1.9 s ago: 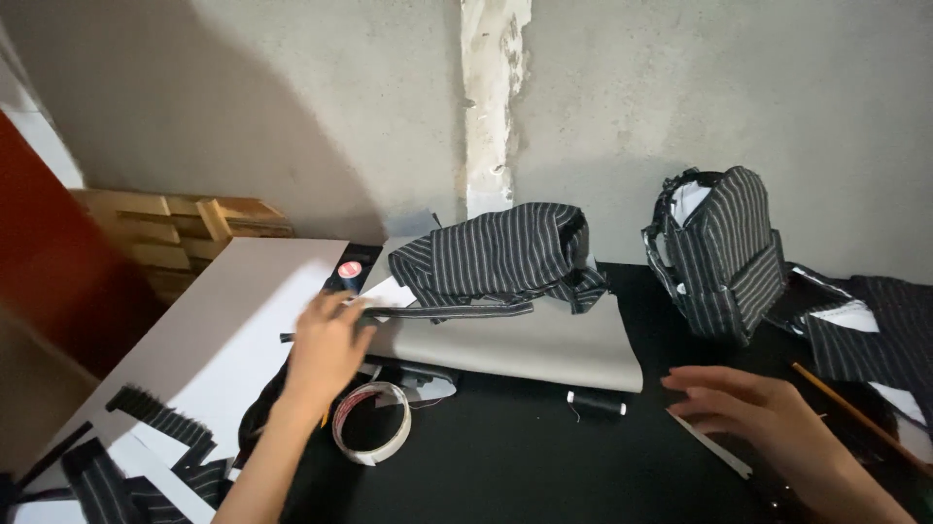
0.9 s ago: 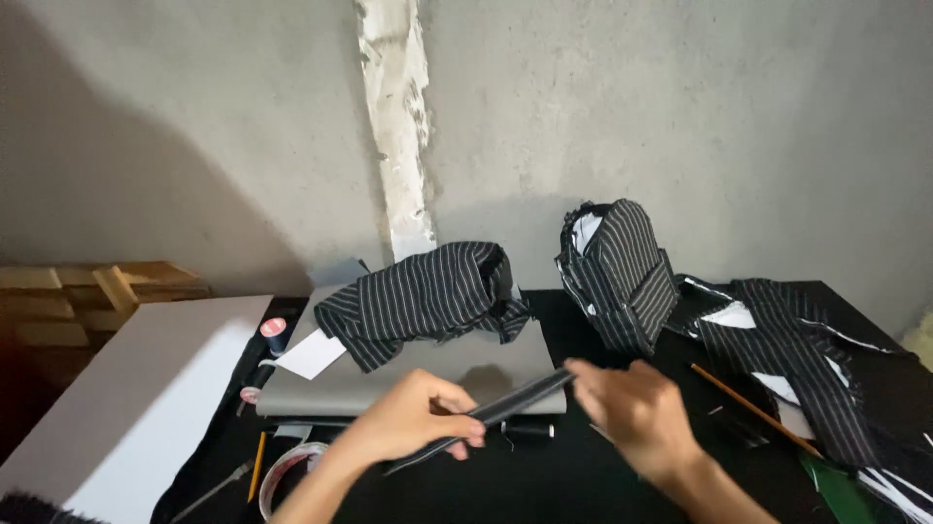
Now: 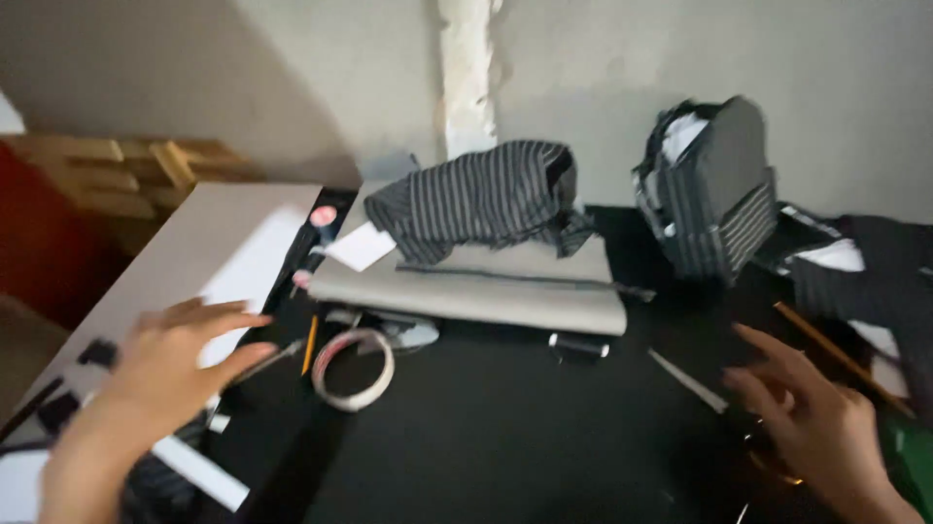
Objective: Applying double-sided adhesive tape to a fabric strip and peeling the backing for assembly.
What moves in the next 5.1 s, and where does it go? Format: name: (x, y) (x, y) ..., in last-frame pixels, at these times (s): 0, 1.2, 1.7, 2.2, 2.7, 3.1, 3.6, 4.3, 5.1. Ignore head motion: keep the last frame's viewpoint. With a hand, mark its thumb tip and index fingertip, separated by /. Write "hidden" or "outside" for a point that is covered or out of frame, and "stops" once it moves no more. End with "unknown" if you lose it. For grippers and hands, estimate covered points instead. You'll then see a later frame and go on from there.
long white paper strip: (189, 464) (478, 449) (506, 440) (524, 435) (568, 416) (725, 361) (818, 408) (681, 408) (489, 435)
wide pinstriped fabric strip: (157, 492) (157, 492) (251, 499) (298, 502) (513, 461) (467, 453) (481, 455) (502, 469) (496, 478)
left hand: (264, 350)/(267, 321) (568, 518)/(580, 501) unknown
right hand: (735, 383)/(737, 329) outside/(604, 495) unknown

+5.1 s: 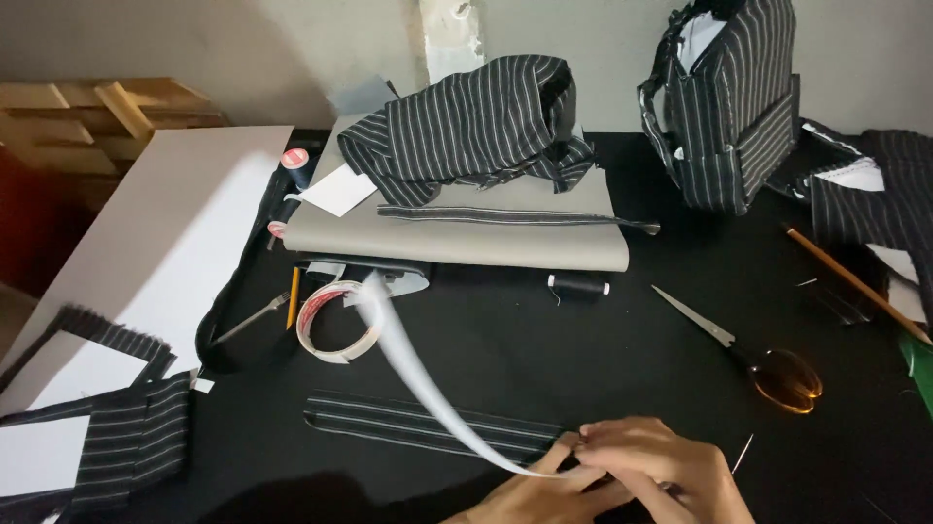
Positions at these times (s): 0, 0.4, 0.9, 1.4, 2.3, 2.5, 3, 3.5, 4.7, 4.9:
long white paper strip: (434, 403) (488, 443) (509, 432) (505, 419) (508, 396) (513, 388) (521, 385) stops
wide pinstriped fabric strip: (464, 432) (499, 420) (499, 420) (505, 435) (507, 404) (512, 395) (528, 386) stops
roll of double-sided tape: (340, 322) (340, 322) (340, 322) (340, 322) (340, 322) (340, 322) (340, 322) (459, 317) (459, 321) (511, 340)
scissors with amber handles: (732, 342) (732, 342) (732, 342) (732, 342) (732, 342) (732, 342) (732, 342) (732, 342) (811, 319) (700, 370)
left hand: (595, 523)/(630, 505) (443, 463)/(440, 417) (390, 426)/(398, 409) (348, 447)/(357, 415) (382, 454)/(368, 402) (390, 449)/(371, 395) (327, 375)/(322, 331) (468, 363)/(495, 322) (463, 369)/(499, 328) (491, 403)/(534, 386)
right hand: (607, 458)/(574, 450) (605, 470)/(594, 441) (608, 456)/(605, 413) (663, 483)/(655, 443) (664, 463)/(661, 403) (667, 455)/(664, 395) (671, 436)/(668, 388) (678, 380)/(673, 340) (796, 377)/(768, 326) (665, 430)/(664, 378)

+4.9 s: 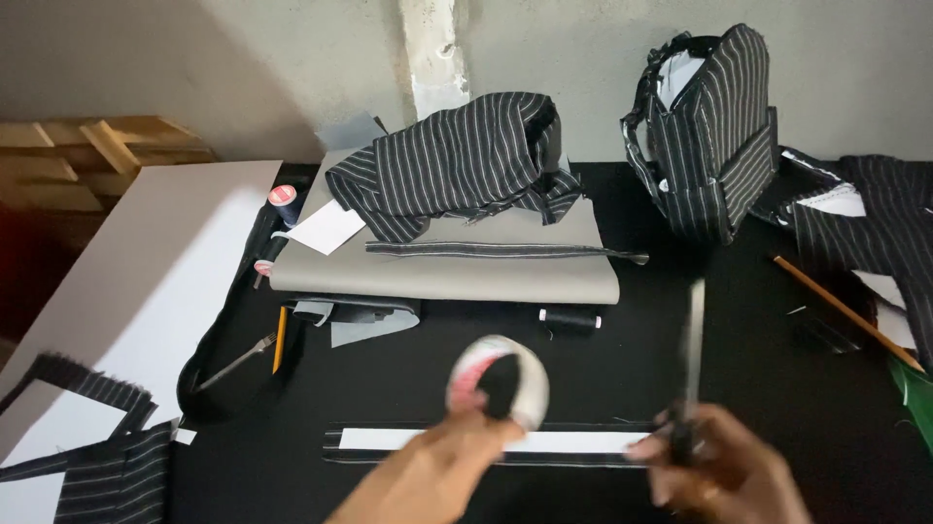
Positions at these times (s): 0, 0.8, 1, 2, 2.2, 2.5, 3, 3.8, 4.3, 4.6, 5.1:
roll of double-sided tape: (497, 384) (528, 437) (536, 451) (488, 440) (489, 441) (490, 440) (473, 418) (407, 368) stops
scissors with amber handles: (690, 410) (614, 457) (611, 460) (564, 501) (564, 499) (565, 499) (570, 497) (573, 478) (605, 443) (733, 360) (733, 360)
small white piece of tape with backing: hidden hidden hidden hidden hidden hidden hidden (503, 443) (524, 433) (537, 427) (606, 509)
left hand: (477, 455)/(521, 435) (536, 512)/(574, 477) outside/(586, 521) (510, 459)/(501, 419) (512, 460)/(503, 419) (513, 458)/(503, 418) (508, 448)/(497, 413) (492, 431)/(491, 426) (484, 424)/(486, 420) (446, 414)/(525, 432) (535, 487)/(595, 509)
right hand: (657, 476)/(654, 419) outside/(599, 456) (582, 521)/(590, 457) outside/(573, 494) outside/(572, 501) outside/(572, 504) outside/(577, 496) (588, 507)/(599, 448) (638, 478)/(634, 413) (759, 412)/(778, 355) (627, 504)/(622, 504)

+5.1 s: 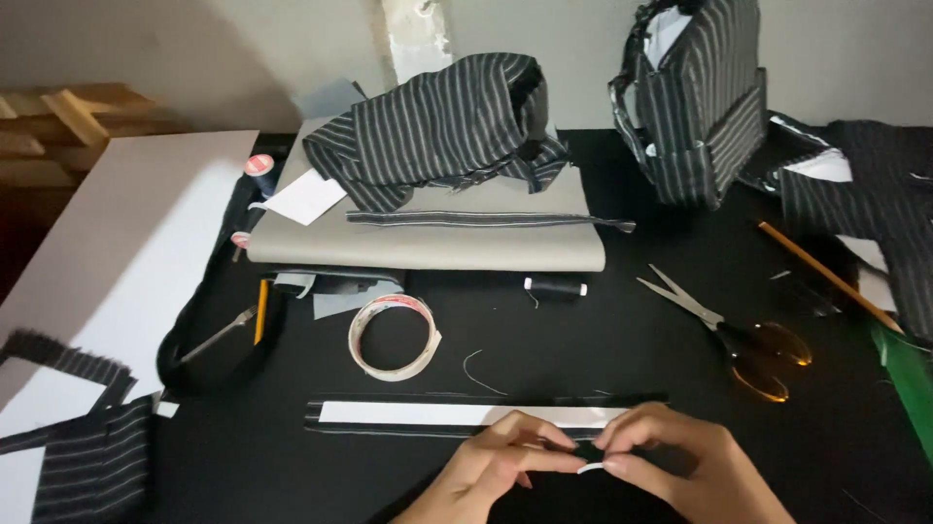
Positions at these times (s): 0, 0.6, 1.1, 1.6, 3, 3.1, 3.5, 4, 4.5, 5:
long white paper strip: (478, 415) (478, 415) (502, 420) (502, 421) (491, 421) (490, 421) (490, 423) (491, 425) (483, 433) (463, 469)
small white piece of tape with backing: (590, 467) (616, 433) (642, 423) hidden hidden hidden hidden hidden hidden hidden
left hand: (519, 447)/(579, 467) (532, 468)/(557, 427) (495, 428)/(500, 396) (465, 412)/(481, 419) (608, 520)/(576, 472) (608, 517)/(574, 473) (607, 508)/(585, 470) (595, 471)/(586, 471) (590, 474)/(586, 443) (578, 451)/(579, 430)
right hand: (611, 462)/(606, 463) (637, 434)/(633, 432) (635, 432)/(621, 380) (636, 427)/(618, 381) (635, 414)/(650, 438) (636, 414)/(647, 438) (634, 415)/(639, 433) (639, 424)/(658, 433) (628, 416)/(644, 419) (621, 440)/(633, 437)

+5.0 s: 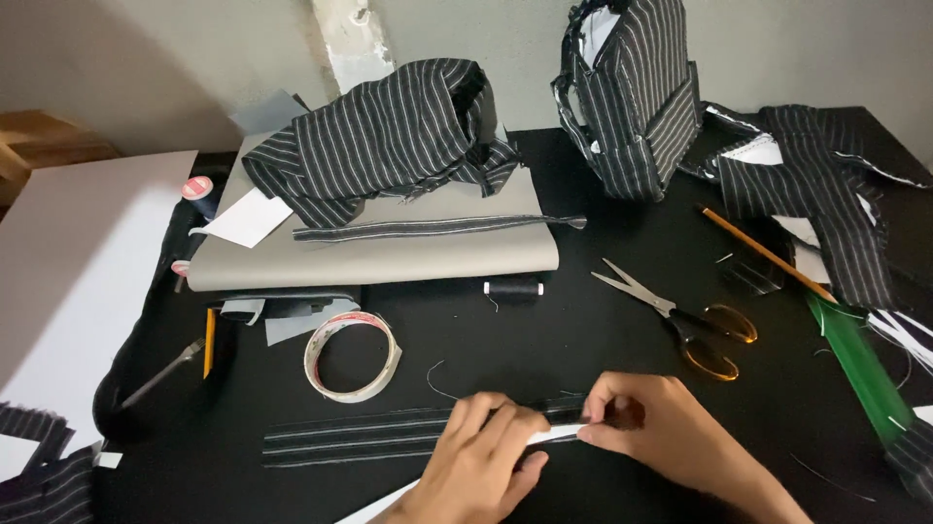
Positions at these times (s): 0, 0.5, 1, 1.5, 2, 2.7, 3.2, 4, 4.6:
long white paper strip: (414, 491) (391, 482) (387, 475) (384, 470) (381, 475) (382, 481) (380, 484) outside outside
small white piece of tape with backing: hidden (552, 440) (551, 437) (553, 451) (551, 455) (555, 459) (553, 462) stops
left hand: (541, 452)/(541, 431) (545, 445)/(519, 419) (529, 437)/(526, 440) (534, 434)/(537, 447) (530, 443)/(526, 459) (547, 462)/(539, 461) (541, 453)/(535, 462) (538, 462)/(505, 441) (531, 466)/(505, 442)
right hand: (584, 434)/(595, 430) (548, 446)/(565, 437) (559, 435)/(547, 392) (551, 442)/(544, 370) (553, 442)/(553, 358) (550, 441)/(548, 362) (546, 451)/(542, 364) (549, 452)/(542, 392) (553, 454)/(539, 383)

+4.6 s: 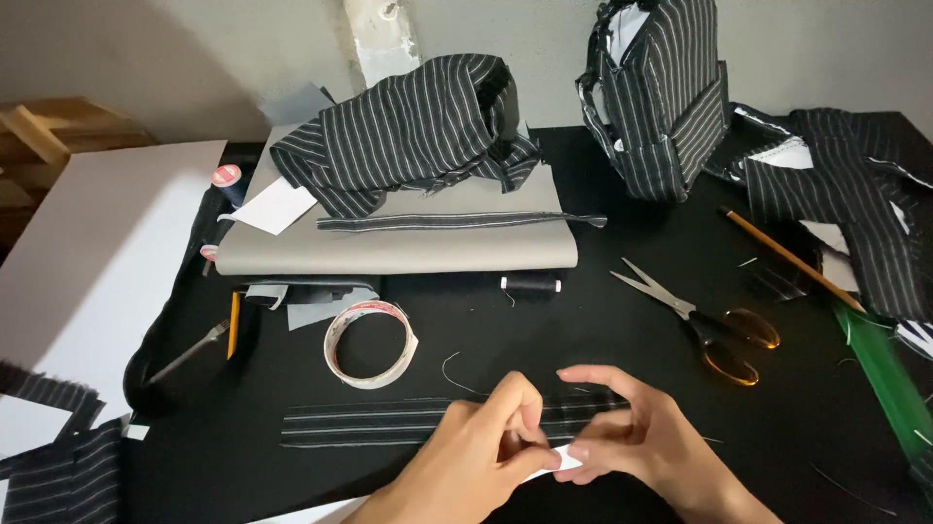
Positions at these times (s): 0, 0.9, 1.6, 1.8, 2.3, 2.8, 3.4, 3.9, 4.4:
long white paper strip: (357, 507) (359, 499) (389, 473) (389, 474) (392, 475) (432, 442) (412, 449) (430, 461) (429, 404)
small white piece of tape with backing: (570, 458) (568, 459) (566, 472) (566, 473) (563, 474) hidden hidden (216, 426) hidden
left hand: (550, 458)/(525, 433) (551, 459)/(531, 440) (557, 467)/(543, 461) (550, 465)/(541, 461) (553, 451)/(543, 457) (419, 424)/(423, 433) (248, 412)/(258, 390) (431, 480)/(431, 449) (280, 430)/(281, 435)
right hand: (571, 448)/(559, 378) (568, 450)/(559, 372) (564, 457)/(557, 360) (560, 458)/(552, 360) (561, 464)/(552, 361) (593, 405)/(579, 402) (579, 442)/(559, 409) (587, 418)/(573, 407) (615, 393)/(612, 412)

